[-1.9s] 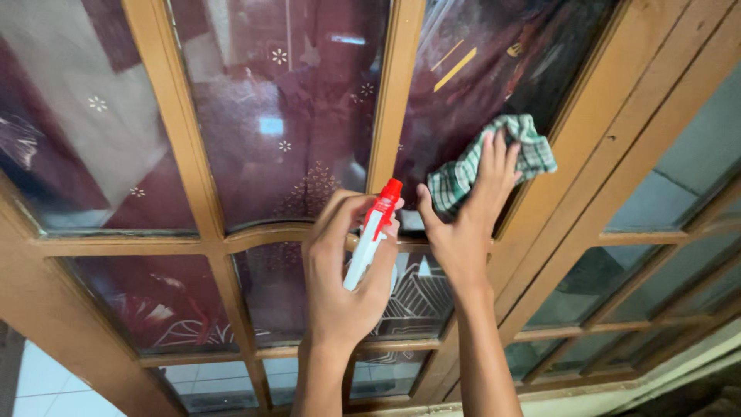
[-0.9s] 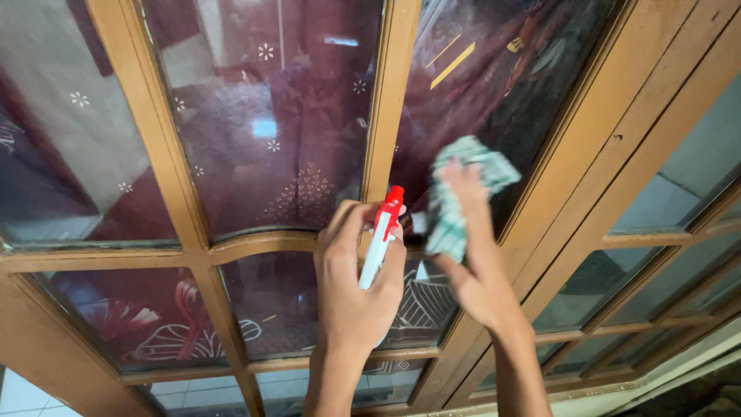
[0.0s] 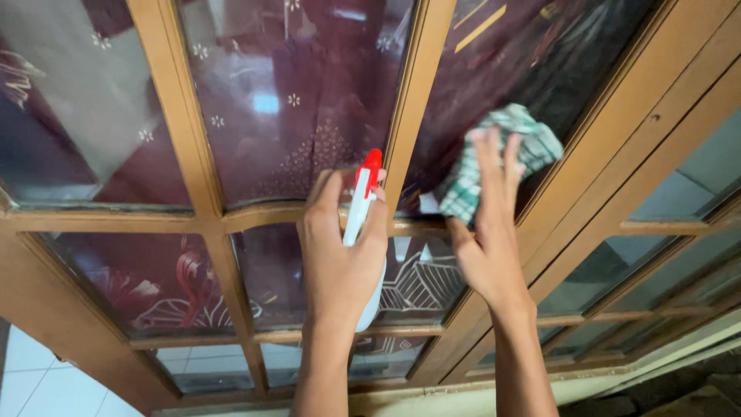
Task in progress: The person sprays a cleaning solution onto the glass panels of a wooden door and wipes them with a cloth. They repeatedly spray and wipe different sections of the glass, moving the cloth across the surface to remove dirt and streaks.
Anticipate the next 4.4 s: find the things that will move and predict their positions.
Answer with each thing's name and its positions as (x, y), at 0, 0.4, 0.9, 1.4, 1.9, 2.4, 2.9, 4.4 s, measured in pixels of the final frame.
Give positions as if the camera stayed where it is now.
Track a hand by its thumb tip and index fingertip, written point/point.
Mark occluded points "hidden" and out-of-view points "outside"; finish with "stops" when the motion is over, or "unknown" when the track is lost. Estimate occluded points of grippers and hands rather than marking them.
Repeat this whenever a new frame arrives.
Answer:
green and white checkered cloth: (498, 156) (482, 148) (458, 163) (433, 192) (436, 203) (444, 139) (431, 189) (434, 161)
white spray bottle with red nozzle: (362, 241) (362, 241) (354, 240) (354, 252) (353, 263) (355, 260) (348, 257) (355, 260)
left hand: (378, 192)/(373, 177) (378, 193)/(373, 179) (373, 198)/(367, 183) (372, 201)/(364, 189) (371, 212)/(363, 198) (372, 209)/(368, 197) (364, 208)/(358, 195) (377, 219)/(375, 197)
right hand: (453, 222)/(478, 132) (432, 218)/(456, 130) (417, 231)/(431, 148) (409, 252)/(400, 183) (416, 268)/(402, 194) (401, 210)/(416, 124) (395, 244)/(405, 178) (380, 209)/(395, 160)

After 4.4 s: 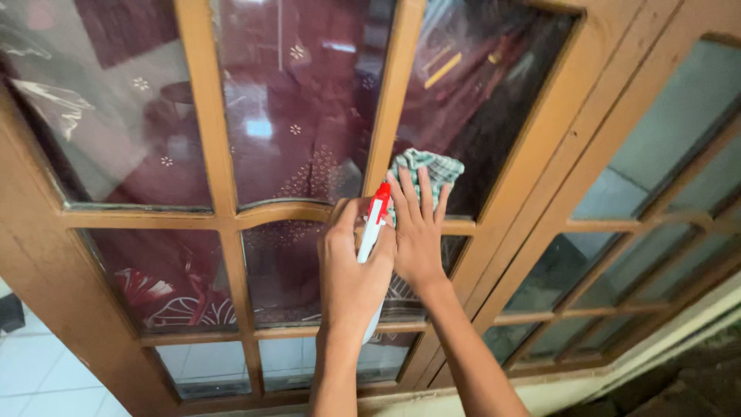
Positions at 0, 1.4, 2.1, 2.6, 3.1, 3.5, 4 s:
green and white checkered cloth: (425, 177) (486, 48) (512, 42) (494, 152) (507, 93) (456, 41) (413, 180)
white spray bottle with red nozzle: (369, 257) (364, 260) (364, 261) (368, 263) (364, 260) (350, 259) (350, 261)
left hand: (385, 224)/(383, 207) (380, 216)/(375, 209) (378, 218)/(377, 207) (383, 219)/(379, 210) (380, 215)/(376, 206) (364, 213)/(360, 205) (363, 218)/(359, 209)
right hand: (382, 218)/(393, 177) (436, 101)/(456, 38) (467, 96)/(486, 28) (456, 184)/(480, 140) (455, 130)/(493, 77) (412, 92)/(440, 24) (366, 232)/(396, 164)

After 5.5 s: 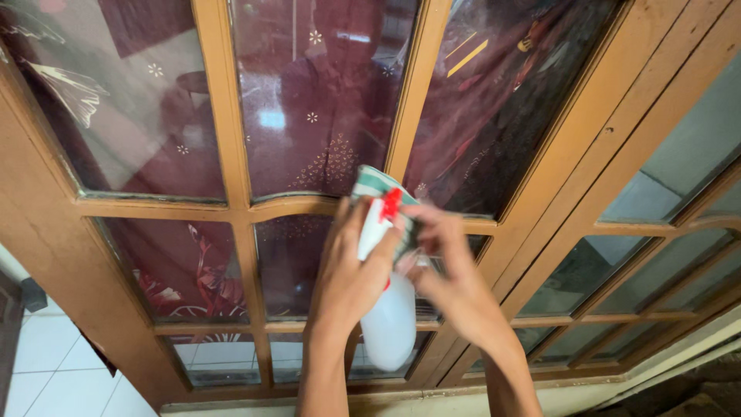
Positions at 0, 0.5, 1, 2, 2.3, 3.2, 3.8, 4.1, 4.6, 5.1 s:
green and white checkered cloth: (382, 197) (354, 175) (365, 191) (453, 145) (484, 66) (523, 126) (577, 37) (509, 145) (568, 31) (483, 42)
white spray bottle with red nozzle: (386, 286) (383, 240) (482, 262) (558, 254) (561, 256) (564, 259) (573, 256) (562, 259) stops
left hand: (397, 219)/(380, 189) (406, 213)/(381, 189) (412, 215)/(369, 152) (457, 157)/(483, 131) (486, 103)/(497, 61) (524, 176)/(569, 130) (560, 92)/(603, 38) (511, 196)/(538, 159) (556, 87)/(602, 25) (488, 109)/(490, 50)
right hand: (402, 273)/(409, 216) (337, 262)/(362, 227) (473, 245)/(482, 200) (546, 236)/(560, 189) (549, 239)/(561, 189) (551, 220)/(562, 187) (563, 219)/(578, 184) (551, 223)/(567, 186) (543, 223)/(559, 190) (544, 225)/(559, 190)

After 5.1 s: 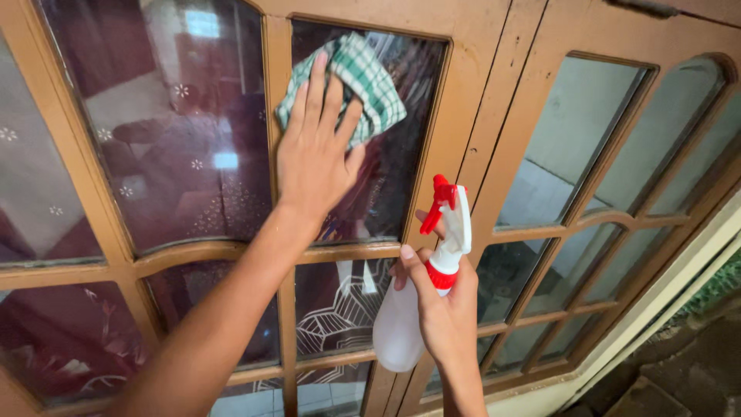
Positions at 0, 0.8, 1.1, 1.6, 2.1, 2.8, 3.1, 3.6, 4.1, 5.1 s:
green and white checkered cloth: (345, 93) (403, 84) (389, 143) (385, 181) (405, 151) (399, 97) (406, 127) (381, 225) (404, 106) (332, 109)
white spray bottle with red nozzle: (424, 280) (431, 281) (434, 282) (435, 281) (439, 281) (436, 281) (440, 281) (440, 284) (438, 281) (419, 286)
left hand: (361, 148)/(352, 98) (423, 121)/(422, 85) (405, 188)/(410, 144) (400, 212)/(411, 183) (432, 190)/(437, 149) (409, 128)/(432, 97) (417, 165)/(434, 130) (388, 255)/(409, 227) (417, 144)/(433, 110) (345, 149)/(347, 112)
right hand: (406, 250)/(421, 217) (415, 249)/(427, 215) (419, 248)/(431, 215) (421, 246)/(435, 215) (421, 250)/(434, 217) (419, 245)/(432, 216) (426, 246)/(436, 220) (426, 248)/(436, 222) (426, 245)/(435, 220) (405, 270)/(411, 226)

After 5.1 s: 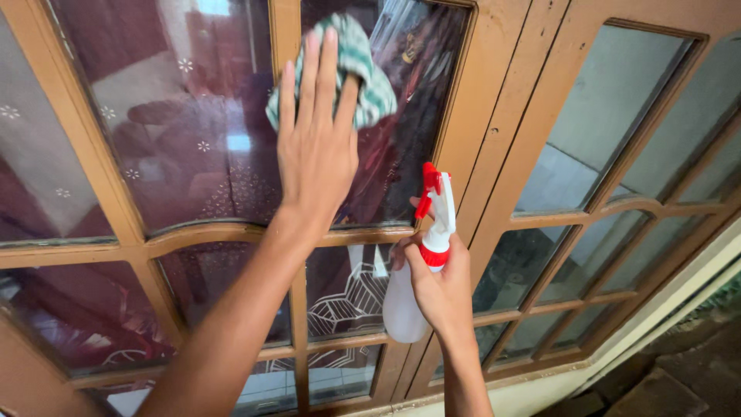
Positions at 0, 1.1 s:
green and white checkered cloth: (333, 79) (324, 189)
left hand: (348, 121)/(349, 81) (332, 221)/(336, 186)

